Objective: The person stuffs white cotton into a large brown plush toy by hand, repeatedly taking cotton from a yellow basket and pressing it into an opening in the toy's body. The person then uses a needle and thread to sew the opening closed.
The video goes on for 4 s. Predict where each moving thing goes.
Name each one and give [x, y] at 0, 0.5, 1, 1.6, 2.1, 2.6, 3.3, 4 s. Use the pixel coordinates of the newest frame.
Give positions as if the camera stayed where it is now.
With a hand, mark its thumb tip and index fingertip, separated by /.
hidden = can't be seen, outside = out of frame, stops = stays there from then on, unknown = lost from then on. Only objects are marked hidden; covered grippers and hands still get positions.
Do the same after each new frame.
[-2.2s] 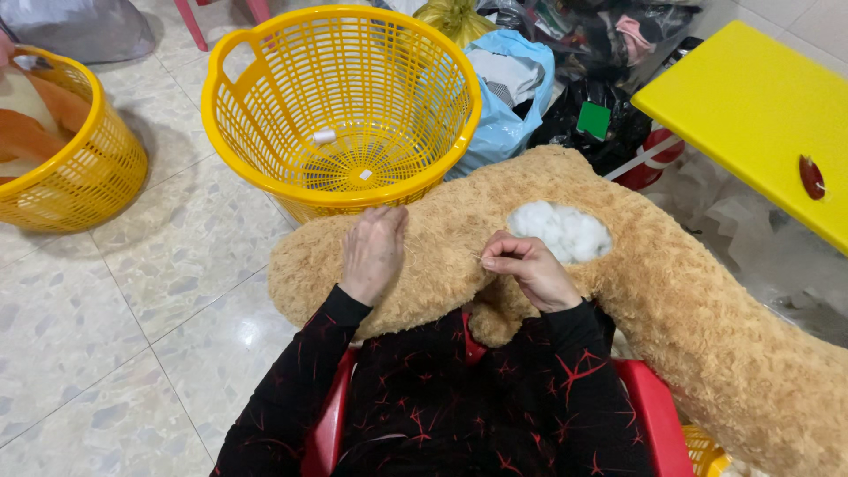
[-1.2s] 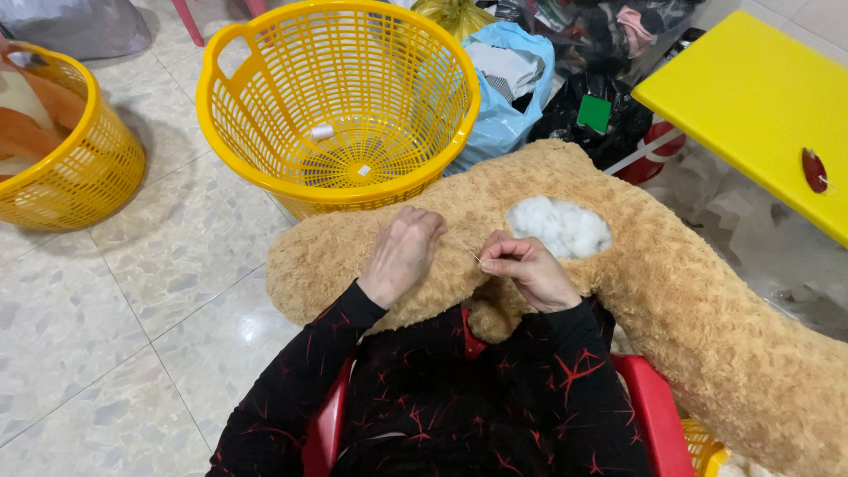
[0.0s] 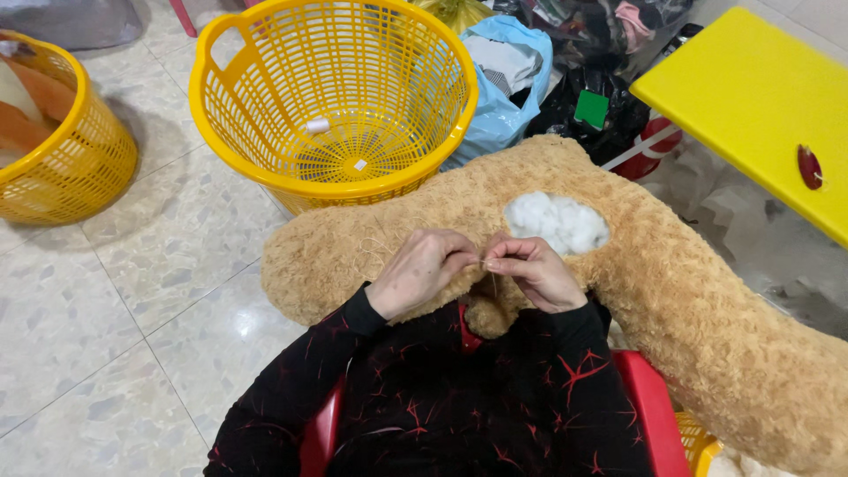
left hand: [474, 260]/[471, 255] [456, 239]/[453, 234] [445, 231]/[443, 227] [482, 270]/[485, 244] [475, 260]/[477, 257] [471, 255]/[471, 248] [465, 265]/[473, 251] [459, 264]/[467, 250]
right hand: [493, 267]/[489, 264] [491, 267]/[489, 267] [491, 267]/[488, 264] [488, 266]/[488, 268] [501, 255]/[497, 257] [485, 259]/[491, 247] [494, 246]/[489, 251] [473, 262]/[477, 256]

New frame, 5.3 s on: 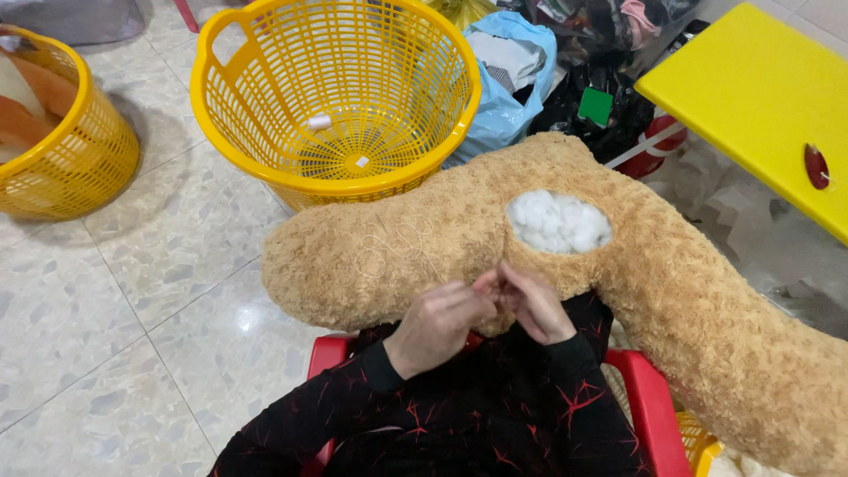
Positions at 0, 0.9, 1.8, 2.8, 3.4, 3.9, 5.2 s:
large brown plush toy: [596, 252] [596, 252] [596, 252] [596, 252] [596, 252] [596, 252] [567, 213]
sewing needle with thread: [498, 285] [504, 258] [496, 276] [512, 284] [611, 275] [691, 249] [624, 218]
left hand: [479, 311]/[490, 309] [468, 378]/[497, 339] [467, 241]/[479, 236] [503, 309]/[504, 317] [504, 341]/[505, 345] [495, 342]/[498, 346] [599, 248]/[599, 235]
right hand: [498, 266]/[476, 279] [512, 234]/[525, 212] [513, 293]/[534, 258] [525, 259]/[518, 259] [657, 231]/[651, 237] [716, 212]/[712, 212] [636, 216]/[628, 213]

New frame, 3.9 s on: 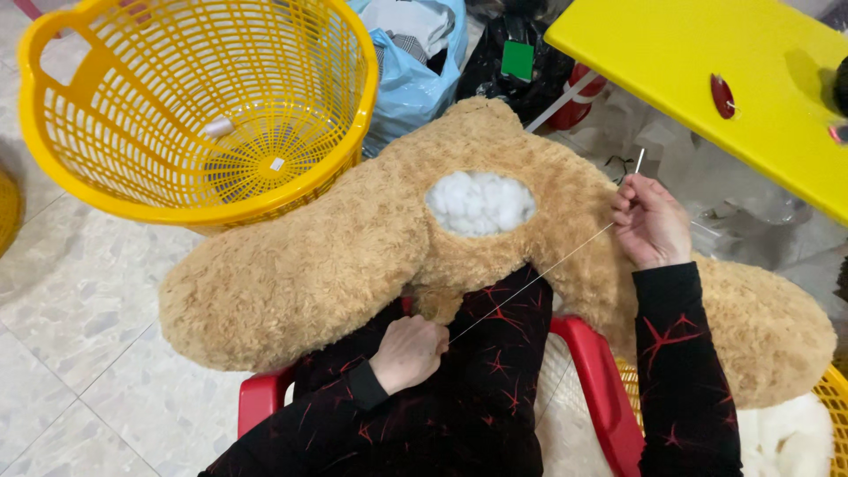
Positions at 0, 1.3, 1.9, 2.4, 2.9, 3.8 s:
large brown plush toy: [510, 236] [486, 201] [472, 189] [474, 177] [468, 187] [465, 188]
sewing needle with thread: [612, 223] [545, 198] [541, 175] [549, 176] [546, 184] [544, 185]
left hand: [434, 347]/[437, 350] [526, 232]/[525, 218] [522, 198]/[522, 194] [531, 202]/[524, 183] [536, 208]/[533, 199] [534, 216]/[532, 211]
right hand: [635, 179]/[630, 180] [557, 195]/[550, 192] [547, 166]/[544, 169] [551, 176]/[548, 177] stops

